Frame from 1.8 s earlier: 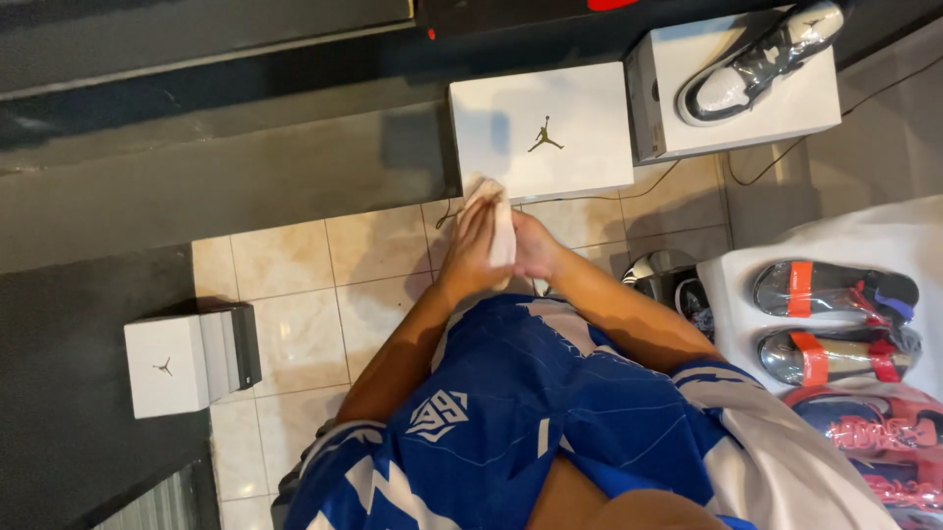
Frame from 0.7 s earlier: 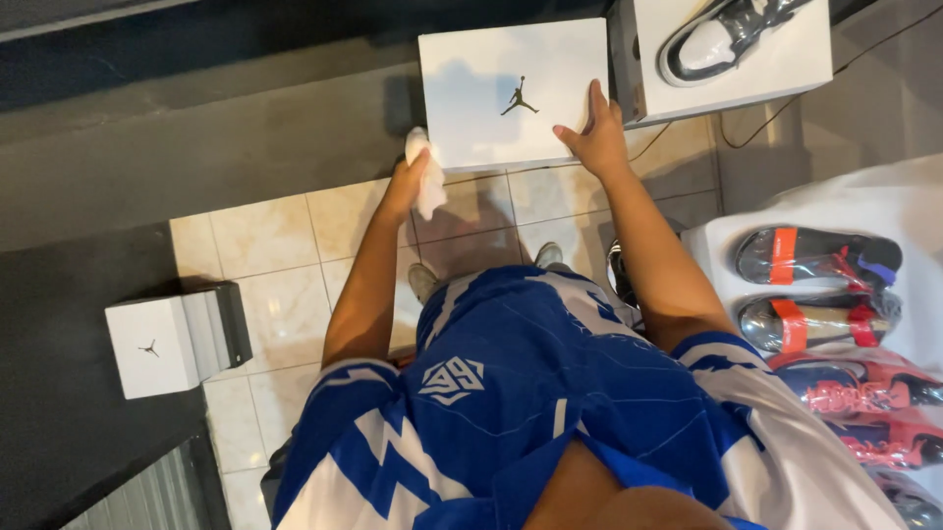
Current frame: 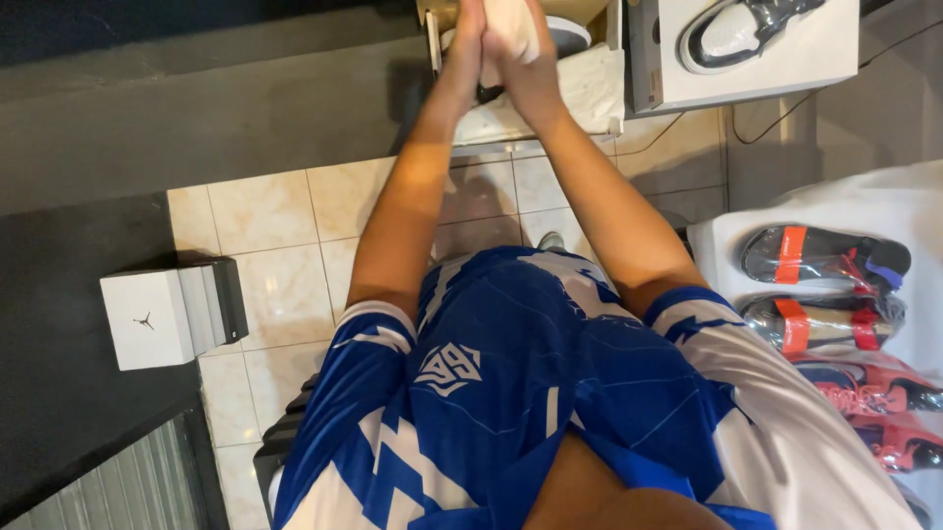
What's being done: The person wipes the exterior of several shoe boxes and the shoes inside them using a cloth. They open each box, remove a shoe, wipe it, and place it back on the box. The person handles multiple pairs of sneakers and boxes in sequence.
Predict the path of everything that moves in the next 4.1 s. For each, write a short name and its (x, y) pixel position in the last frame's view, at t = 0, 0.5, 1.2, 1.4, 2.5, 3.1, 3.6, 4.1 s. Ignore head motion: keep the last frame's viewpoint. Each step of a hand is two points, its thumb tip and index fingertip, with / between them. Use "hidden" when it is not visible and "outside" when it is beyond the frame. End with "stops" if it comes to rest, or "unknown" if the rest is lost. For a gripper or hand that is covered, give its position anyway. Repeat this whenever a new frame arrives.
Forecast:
pale pink cloth: (508, 29) outside outside outside outside (631, 5) (643, 54) (536, 126)
white Jordan shoe box: (553, 81) (564, 69) (561, 57) (551, 57) (549, 44) (555, 45) (542, 21) (536, 14)
black sneaker in plastic wrap: (563, 38) (563, 38) (563, 38) (563, 38) (527, 14) (535, 1) (438, 76) (491, 71)
left hand: outside outside outside outside (515, 44)/(499, 7) (520, 54)/(498, 1) (425, 138)/(415, 107) (479, 97)/(484, 74)
right hand: (491, 41)/outside outside (539, 7)/outside outside outside outside (665, 50)/(656, 1) (514, 226)/(517, 163)

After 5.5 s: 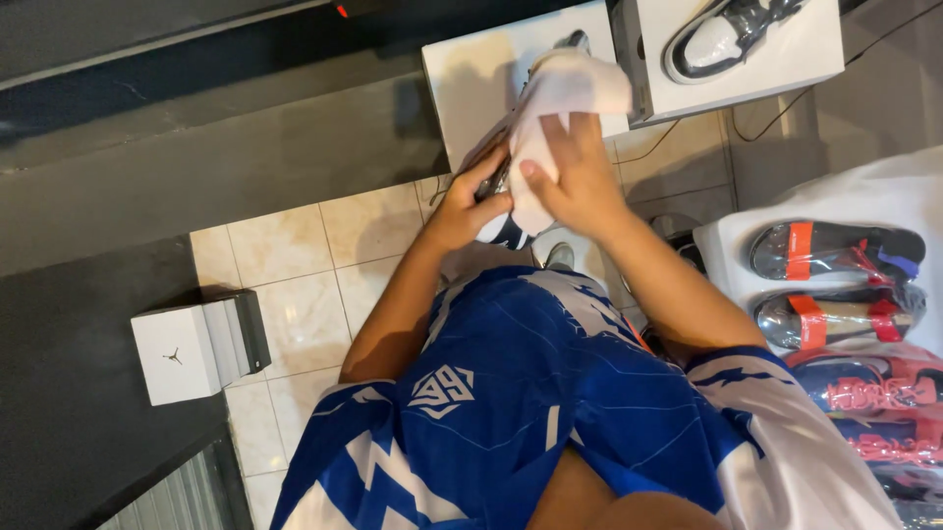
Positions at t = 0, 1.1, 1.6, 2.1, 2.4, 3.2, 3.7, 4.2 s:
pale pink cloth: (560, 115) (584, 184) (543, 128) (541, 172) (589, 142) (572, 117) (594, 102) (606, 117)
white Jordan shoe box: (501, 91) (501, 91) (501, 91) (501, 91) (501, 91) (501, 91) (501, 91) (554, 83)
black sneaker in plastic wrap: (505, 159) (513, 112) (481, 134) (487, 98) (510, 84) (522, 73) (532, 73) (543, 75)
left hand: (511, 201)/(512, 142) (462, 155)/(473, 114) (462, 141)/(471, 66) (444, 126)/(454, 73) (489, 133)/(458, 88) (469, 111)/(444, 99) (488, 130)/(465, 109) (478, 103)/(471, 82)
right hand: (528, 157)/(545, 106) (545, 121)/(574, 89) (517, 159)/(534, 115) (541, 190)/(539, 156) (584, 152)/(564, 126) (584, 94)/(582, 83) (589, 105)/(595, 88) (591, 139)/(601, 113)

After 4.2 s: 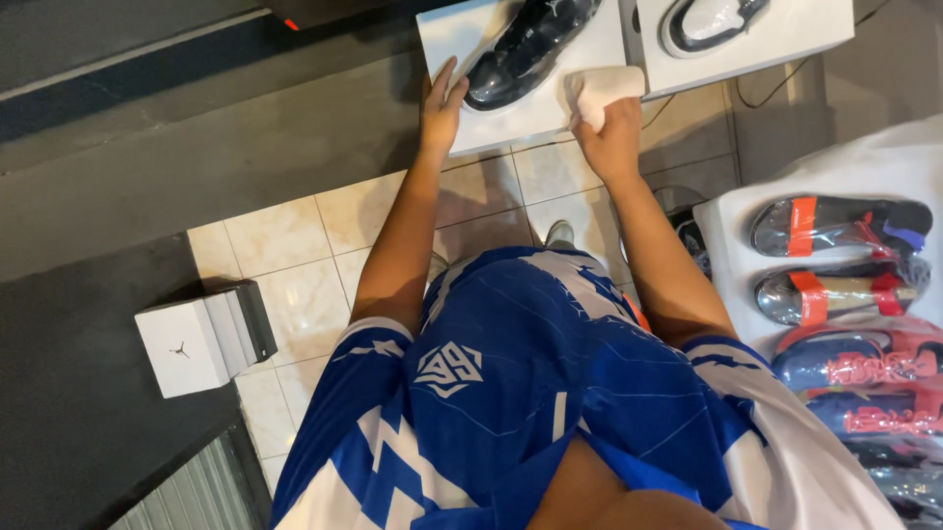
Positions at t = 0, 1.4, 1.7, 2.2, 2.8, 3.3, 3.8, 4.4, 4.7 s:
pale pink cloth: (598, 94) (618, 96) (617, 84) (598, 82) (426, 176) (212, 306) (183, 288) (160, 268) (164, 263)
white Jordan shoe box: (530, 77) (534, 70) (533, 58) (552, 1) stops
black sneaker in plastic wrap: (530, 52) (536, 38) (537, 33) (535, 27) outside stops
white Jordan shoe box: hidden hidden hidden hidden hidden hidden (131, 376) (88, 333) (8, 326)
left hand: (464, 82)/(456, 59) (498, 104)/(481, 55) (496, 103)/(480, 54) (498, 100)/(473, 43) (372, 204)/(354, 185) (187, 390)/(171, 387) (206, 393)/(197, 395) (120, 362)/(142, 365) (28, 369)/(35, 368)
right hand: (583, 118)/(593, 90) (596, 123)/(607, 94) (589, 115)/(605, 85) (585, 98)/(604, 99) (442, 167)/(421, 153) (203, 294)/(201, 296) (180, 284)/(169, 279) (140, 273)/(153, 267) (137, 259)/(149, 242)

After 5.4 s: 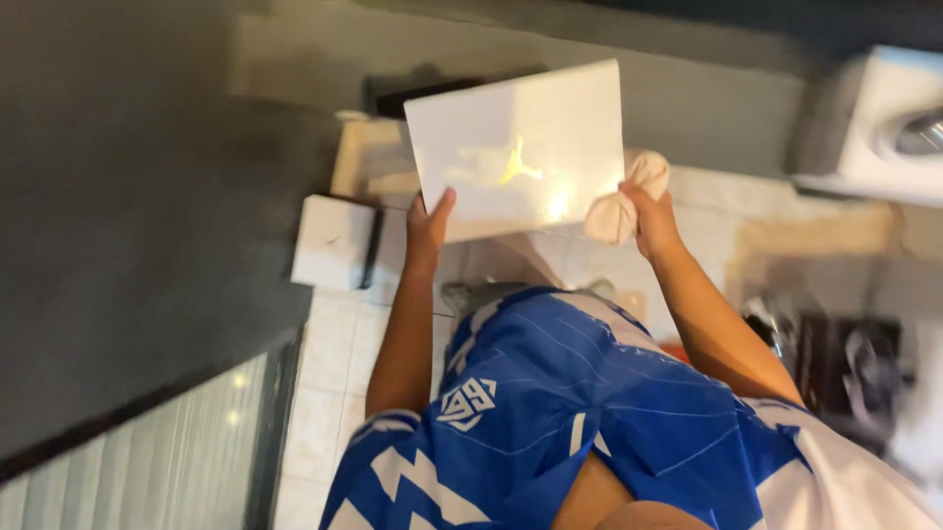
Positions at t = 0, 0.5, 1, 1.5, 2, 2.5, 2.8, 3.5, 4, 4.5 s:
pale pink cloth: (623, 202) (823, 189) (766, 101) (726, 44) (680, 70) (723, 119) (676, 123) (752, 135) (798, 147) (703, 164)
white Jordan shoe box: (517, 152) (790, 118) (770, 100) (778, 108) (774, 105) (758, 117) (762, 122) (745, 120) (765, 115) (747, 106)
left hand: (457, 190)/(441, 187) (665, 137)/(648, 138) (671, 118)/(632, 98) (675, 128)/(651, 106) (670, 123)/(635, 97) (650, 121)/(632, 101) (647, 125)/(629, 105) (641, 132)/(618, 115) (640, 125)/(617, 109) (640, 120)/(622, 105)
right hand: (620, 183)/(629, 176) (829, 181)/(837, 166) (728, 123)/(742, 116) (719, 51)/(723, 42) (691, 54)/(694, 56) (712, 144)/(720, 117) (669, 134)/(682, 92) (729, 143)/(765, 108) (829, 113)/(812, 122) (732, 157)/(732, 177)

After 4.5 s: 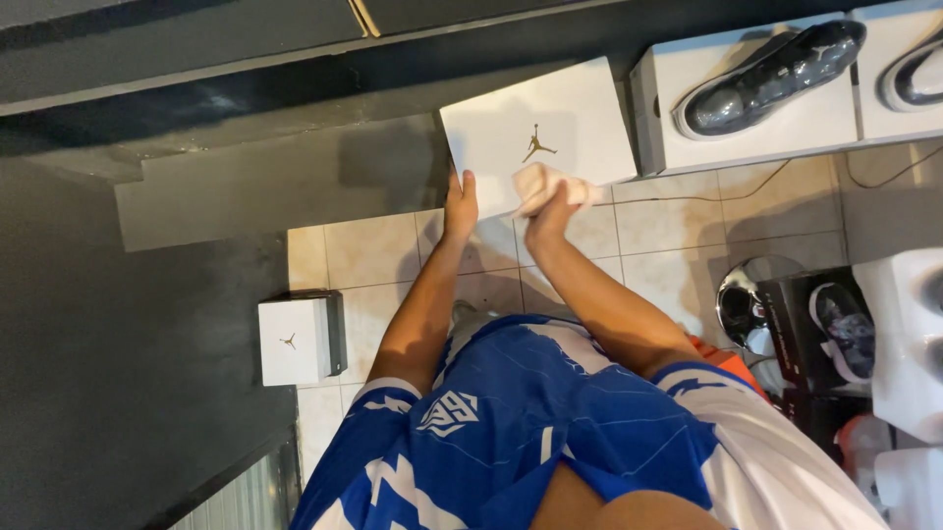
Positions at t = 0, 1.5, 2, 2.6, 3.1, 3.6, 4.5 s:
pale pink cloth: (548, 188) (445, 202) (426, 129) (625, 40) (593, 44) (560, 78) (641, 76)
white Jordan shoe box: (536, 138) (542, 156) (535, 140) (528, 132) (526, 136) (533, 143) (535, 134)
light blue and white sneaker: hidden hidden (527, 185) (527, 185) (527, 185) (527, 185) (550, 183)
left hand: (470, 171)/(458, 160) (449, 189)/(450, 190) (397, 132)/(413, 120) (435, 73)/(418, 73) (436, 56)/(430, 53) (441, 72)/(426, 63) (563, 201)/(560, 162)
right hand: (564, 177)/(584, 190) (550, 202)/(560, 152) (644, 115)/(656, 89) (628, 53)/(669, 25) (580, 53)/(595, 27) (544, 85)/(555, 84) (678, 68)/(676, 28)

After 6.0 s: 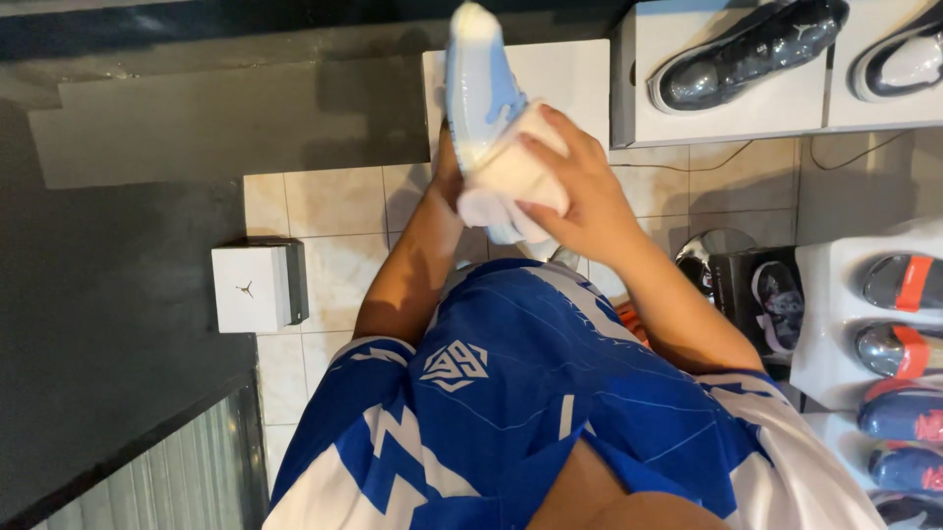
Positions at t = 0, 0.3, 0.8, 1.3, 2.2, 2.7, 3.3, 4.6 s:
pale pink cloth: (514, 180) (570, 150) (535, 84) (568, 35) (498, 108) (614, 129) (473, 171) (571, 186)
light blue and white sneaker: (486, 115) (518, 119) (518, 181) (516, 155) (459, 130) (497, 83) (517, 94) (518, 95)
left hand: (505, 74)/(524, 54) (478, 86)/(485, 59) (505, 152)/(507, 116) (485, 145)/(495, 109) (432, 115)/(445, 83) (400, 108)/(399, 65) (401, 140)/(434, 109) (437, 104)/(448, 96)
right hand: (525, 197)/(528, 130) (576, 161)/(564, 137) (536, 85)/(565, 10) (576, 61)/(569, 36) (508, 130)/(501, 88) (614, 106)/(579, 84) (491, 168)/(490, 139) (585, 188)/(574, 183)

